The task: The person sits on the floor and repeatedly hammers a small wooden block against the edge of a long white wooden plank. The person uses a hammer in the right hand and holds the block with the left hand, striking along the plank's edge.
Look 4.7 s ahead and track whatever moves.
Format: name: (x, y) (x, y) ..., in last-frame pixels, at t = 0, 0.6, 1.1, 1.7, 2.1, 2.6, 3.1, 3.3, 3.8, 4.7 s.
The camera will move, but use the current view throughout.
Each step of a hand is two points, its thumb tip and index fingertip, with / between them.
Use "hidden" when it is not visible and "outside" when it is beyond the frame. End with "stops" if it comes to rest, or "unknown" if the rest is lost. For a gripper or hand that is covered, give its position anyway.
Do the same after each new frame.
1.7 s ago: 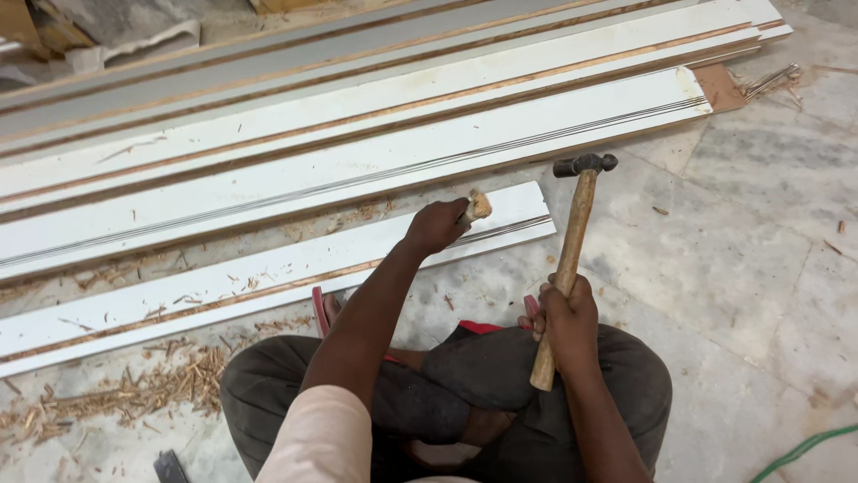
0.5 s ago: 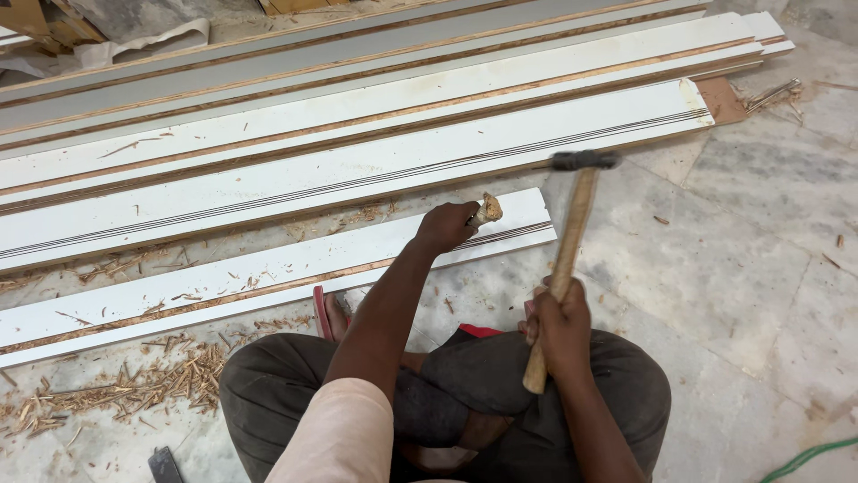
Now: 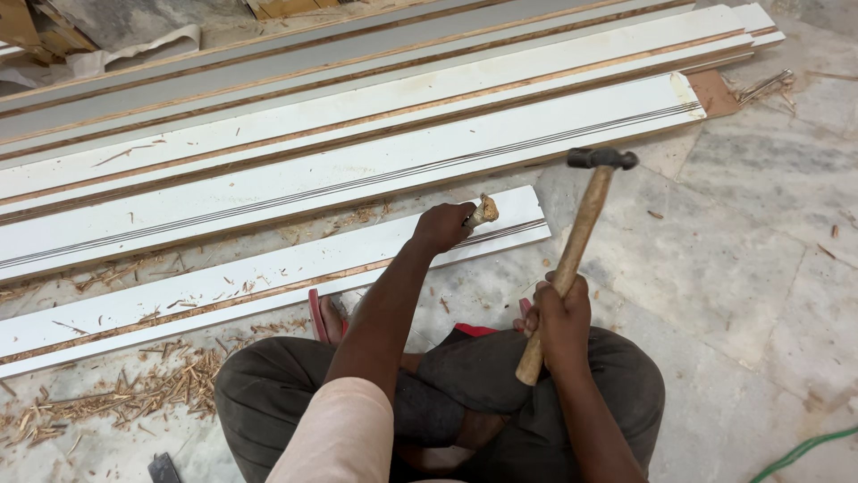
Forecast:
ball-peen hammer with wooden handle: (578, 241) (556, 248) (574, 235) (528, 265) (534, 262) (551, 254) (544, 250) (542, 250) (544, 245) (523, 264)
chisel with frayed wooden handle: (476, 216) (475, 209) (479, 214) (483, 221) (482, 218) (463, 208) (479, 208) (475, 210) (471, 211) (439, 232)
left hand: (471, 232)/(472, 218) (473, 226)/(469, 212) (476, 227)/(474, 211) (475, 233)/(477, 219) (470, 234)/(474, 220) (462, 225)/(458, 205) (479, 225)/(474, 208) (476, 226)/(470, 209) (471, 226)/(467, 209) (427, 237)/(432, 229)
right hand: (543, 291)/(548, 281) (530, 289)/(534, 285) (544, 289)/(546, 277) (517, 306)/(519, 303) (521, 301)/(523, 299) (530, 291)/(532, 283) (525, 290)/(528, 283) (524, 290)/(526, 283) (525, 291)/(525, 283) (510, 301)/(512, 300)

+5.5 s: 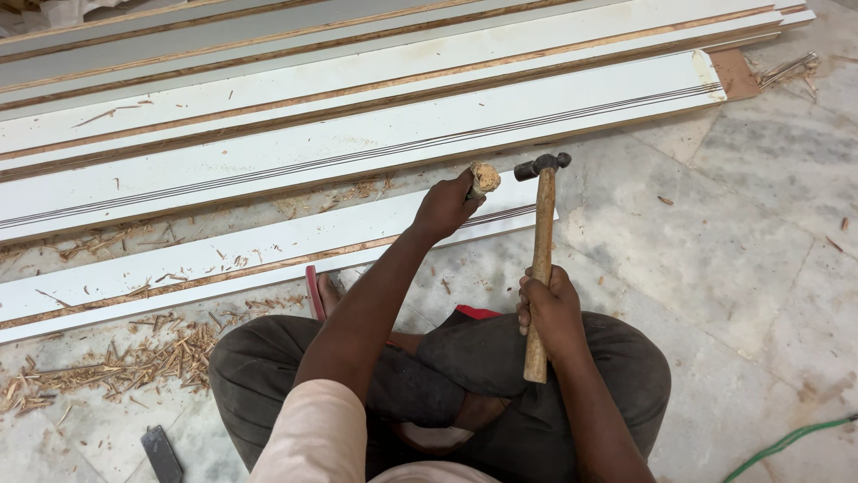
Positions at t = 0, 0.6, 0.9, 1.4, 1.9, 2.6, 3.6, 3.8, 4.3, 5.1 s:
ball-peen hammer with wooden handle: (543, 243) (541, 243) (539, 245) (530, 255) (837, 325) (601, 236) (574, 253) (570, 254) (562, 256) (706, 212)
left hand: (484, 200)/(477, 178) (485, 201)/(475, 185) (484, 203)/(473, 189) (483, 209)/(476, 186) (480, 205)/(474, 176) (479, 203)/(473, 181) (478, 203)/(469, 194) (474, 204)/(464, 194) (475, 206)/(465, 196) (479, 209)/(475, 192)
right hand: (523, 279)/(525, 276) (522, 279)/(523, 277) (522, 282)/(523, 278) (514, 313)/(520, 304) (734, 332)/(753, 314) (567, 299)/(571, 288) (546, 311)/(549, 303) (545, 313)/(547, 303) (538, 313)/(540, 309) (601, 311)/(619, 305)

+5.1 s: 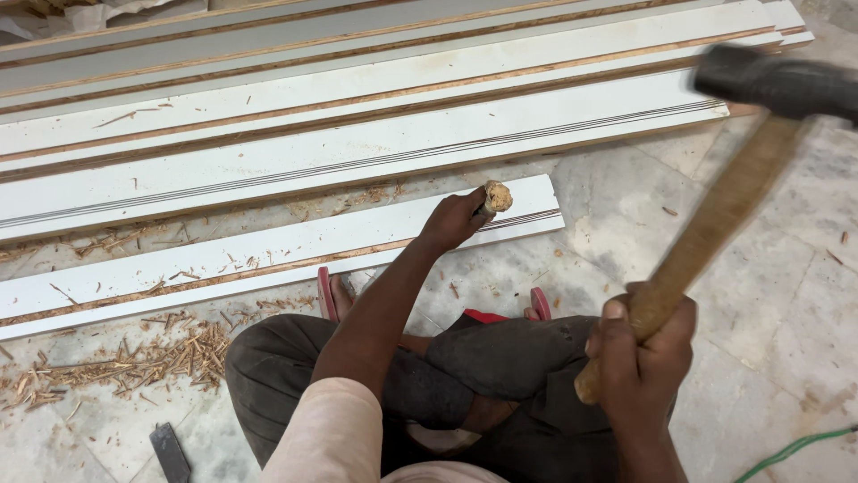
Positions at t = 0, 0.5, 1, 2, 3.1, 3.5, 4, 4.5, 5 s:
ball-peen hammer with wooden handle: (717, 217) (597, 241) (565, 258) (603, 237) (629, 230) (649, 218) (592, 243) (562, 261) (527, 283)
chisel with frayed wooden handle: (488, 205) (481, 196) (501, 200) (486, 198) (502, 203) (505, 201) (514, 206) (510, 212) (475, 230)
left hand: (491, 216)/(487, 200) (488, 209)/(482, 192) (498, 216)/(499, 195) (478, 212)/(480, 193) (492, 217)/(496, 201) (500, 217)/(502, 194) (502, 220)/(509, 201) (495, 223)/(502, 211) (472, 230)/(481, 223)
right hand: (617, 311)/(634, 305) (565, 298)/(569, 290) (546, 295)/(552, 297) (570, 276)/(571, 271) (585, 279)/(588, 272) (596, 276)/(600, 267) (562, 284)/(566, 284) (548, 298)/(547, 297) (521, 309)/(523, 314)

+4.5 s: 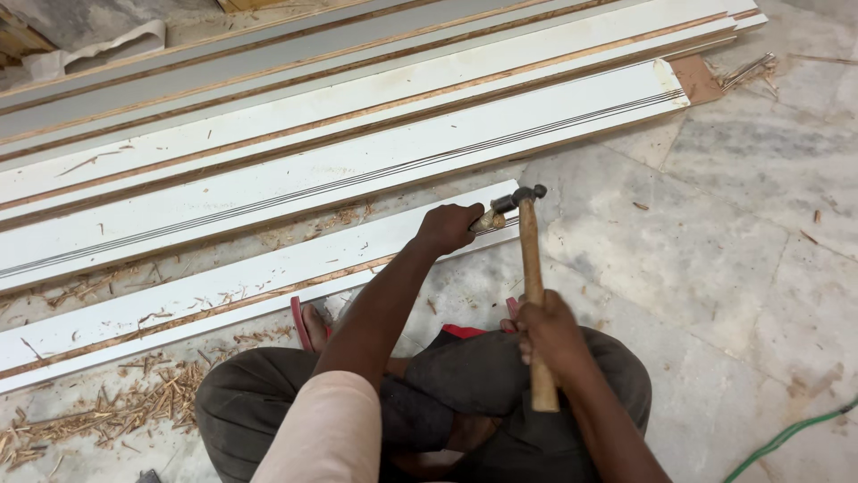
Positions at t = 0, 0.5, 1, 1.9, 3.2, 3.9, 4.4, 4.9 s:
ball-peen hammer with wooden handle: (532, 271) (500, 296) (569, 257) (586, 238) (581, 243) (508, 274) (534, 262) (533, 258)
chisel with frayed wooden handle: (483, 221) (450, 242) (473, 211) (475, 215) (469, 214) (444, 230) (480, 202) (475, 204)
left hand: (468, 233)/(475, 221) (447, 243)/(456, 234) (468, 226)/(465, 217) (468, 231)/(470, 220) (463, 230)/(465, 210) (431, 235)/(434, 227) (481, 217)/(475, 200) (479, 218)/(471, 204)
right hand: (521, 310)/(521, 309) (495, 324)/(498, 328) (546, 296)/(547, 294) (556, 291)/(558, 287) (552, 288)/(555, 279) (499, 316)/(500, 316) (513, 297)/(517, 297) (514, 297)/(515, 297)

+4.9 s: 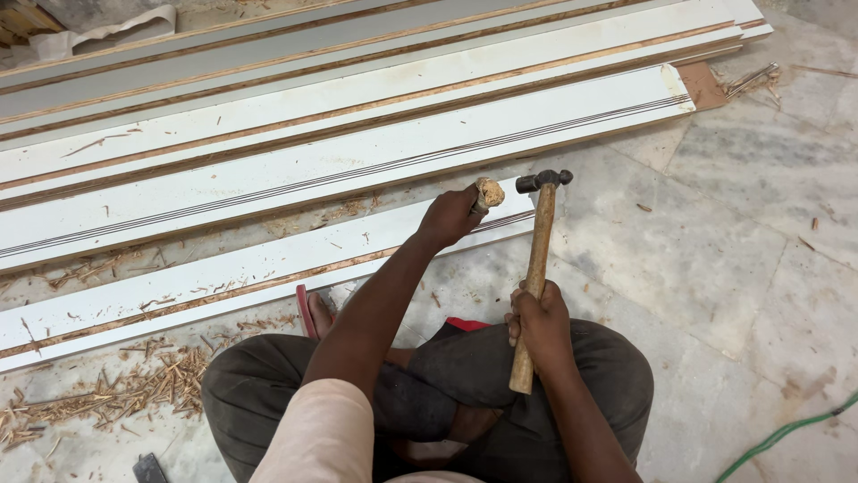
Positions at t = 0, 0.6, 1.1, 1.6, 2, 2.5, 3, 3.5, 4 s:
ball-peen hammer with wooden handle: (539, 254) (519, 262) (647, 211) (661, 199) (630, 219) (559, 252) (575, 238) (558, 240) (557, 239)
chisel with frayed wooden handle: (481, 200) (477, 207) (484, 209) (497, 201) (508, 201) (506, 209) (486, 190) (491, 191) (479, 188)
left hand: (485, 213)/(477, 200) (483, 219)/(472, 208) (486, 222)/(479, 207) (490, 216)/(492, 195) (492, 214)/(500, 203) (489, 223)/(494, 211) (485, 205)/(478, 192) (491, 206)/(486, 185) (485, 203)/(476, 183)
right hand: (519, 291)/(520, 291) (515, 306)/(526, 302) (582, 285)/(593, 271) (597, 270)/(610, 259) (581, 269)/(584, 267) (542, 284)/(544, 285) (549, 275)/(549, 273) (537, 277)/(540, 278) (536, 278)/(539, 275)

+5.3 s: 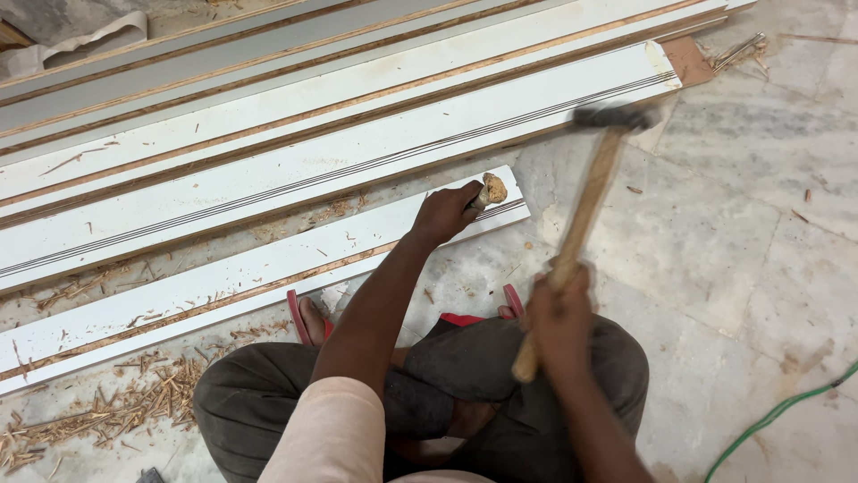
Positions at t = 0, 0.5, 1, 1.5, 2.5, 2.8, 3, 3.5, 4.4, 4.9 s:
ball-peen hammer with wooden handle: (585, 213) (539, 251) (599, 228) (581, 225) (580, 230) (568, 230) (565, 230) (560, 232) stops
chisel with frayed wooden handle: (484, 196) (490, 199) (474, 191) (483, 191) (457, 190) (482, 179) (483, 182) stops
left hand: (480, 211)/(479, 192) (480, 216)/(482, 200) (470, 209)/(465, 190) (476, 209)/(477, 187) (455, 208)/(450, 185) (489, 197)/(482, 181) (491, 197)/(484, 180) (489, 198)/(480, 186) (489, 200)/(477, 192) (490, 202)/(477, 194)
right hand: (536, 284)/(544, 272) (514, 286)/(518, 287) (555, 274)/(557, 266) (535, 276)/(538, 269) (542, 269)/(544, 262) (534, 272)/(537, 265) (531, 270)/(533, 265) stops

